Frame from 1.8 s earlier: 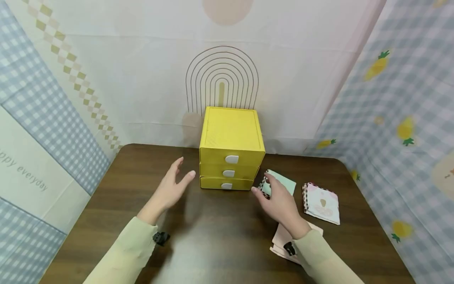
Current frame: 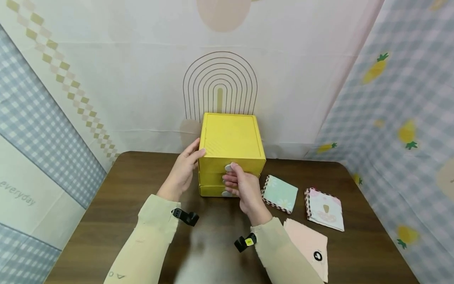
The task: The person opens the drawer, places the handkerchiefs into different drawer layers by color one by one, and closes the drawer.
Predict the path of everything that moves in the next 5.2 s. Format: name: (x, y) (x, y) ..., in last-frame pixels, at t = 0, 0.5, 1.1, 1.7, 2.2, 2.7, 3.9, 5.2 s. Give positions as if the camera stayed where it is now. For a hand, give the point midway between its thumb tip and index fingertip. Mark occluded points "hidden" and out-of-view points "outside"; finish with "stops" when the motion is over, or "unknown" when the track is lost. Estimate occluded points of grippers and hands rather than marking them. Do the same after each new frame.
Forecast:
yellow drawer with white handle: (231, 166) (232, 166) (233, 177) (234, 187) (234, 189) (232, 191) (229, 194) (229, 194)
pink handkerchief with black emblem: (309, 246) (309, 246) (309, 246) (309, 246) (309, 246) (309, 246) (297, 250) (304, 235)
right hand: (231, 167) (230, 168) (232, 181) (234, 199) (236, 201) (238, 206) (300, 229) (312, 223)

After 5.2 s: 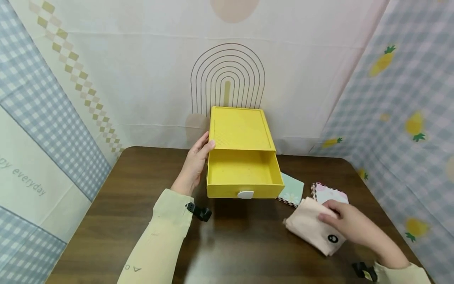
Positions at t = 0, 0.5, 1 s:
pink handkerchief with black emblem: (314, 226) (320, 163) (264, 147)
right hand: (322, 215) (335, 160) (280, 136)

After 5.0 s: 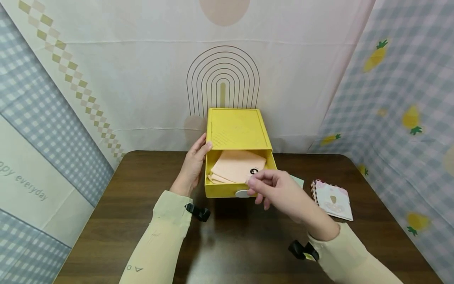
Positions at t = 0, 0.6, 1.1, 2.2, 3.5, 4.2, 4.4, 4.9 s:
yellow drawer with white handle: (240, 185) (242, 185) (241, 186) (239, 164) (238, 157) stops
yellow drawer with white handle: hidden hidden hidden (223, 174) (223, 174) (234, 171) (236, 171) (236, 182)
right hand: (249, 183) (245, 199) (245, 198) (238, 173) (240, 164) (235, 174) (234, 176) (237, 189)

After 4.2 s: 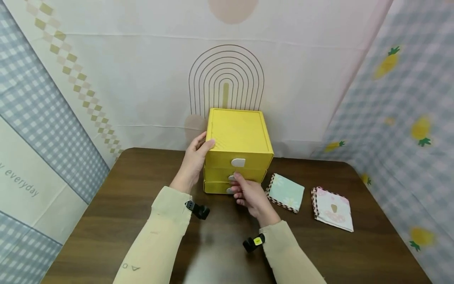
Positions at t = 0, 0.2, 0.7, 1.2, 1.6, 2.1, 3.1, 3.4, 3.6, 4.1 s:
yellow drawer with white handle: (234, 175) (236, 175) (237, 187) (235, 191) stops
right hand: (234, 177) (234, 179) (236, 194) (235, 207) (246, 212) (286, 191) (292, 190) (292, 190) (292, 193) (294, 195)

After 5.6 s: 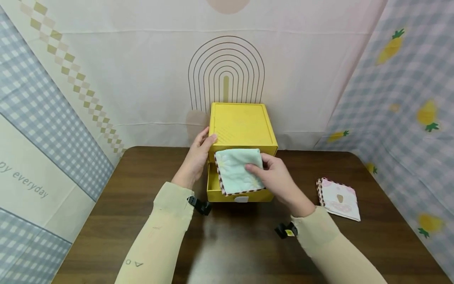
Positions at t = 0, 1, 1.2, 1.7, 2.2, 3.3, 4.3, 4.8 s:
yellow drawer with white handle: (240, 196) (240, 196) (240, 196) (240, 196) (240, 196) (241, 192) (240, 173) (239, 170)
right hand: (247, 164) (248, 178) (248, 177) (250, 176) (247, 175) (242, 205) (239, 182) (238, 177)

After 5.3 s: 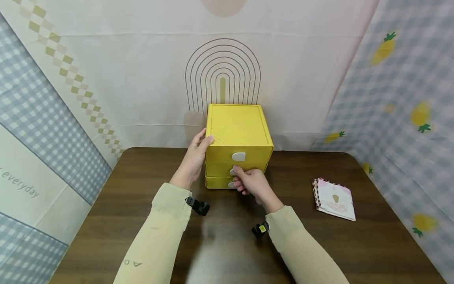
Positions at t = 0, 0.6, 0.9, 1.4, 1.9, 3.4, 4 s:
yellow drawer with white handle: (226, 183) (226, 183) (231, 183) (232, 183) (233, 189) (235, 200) (236, 200)
right hand: (236, 175) (237, 184) (237, 187) (235, 188) (236, 198) (240, 214) (288, 197)

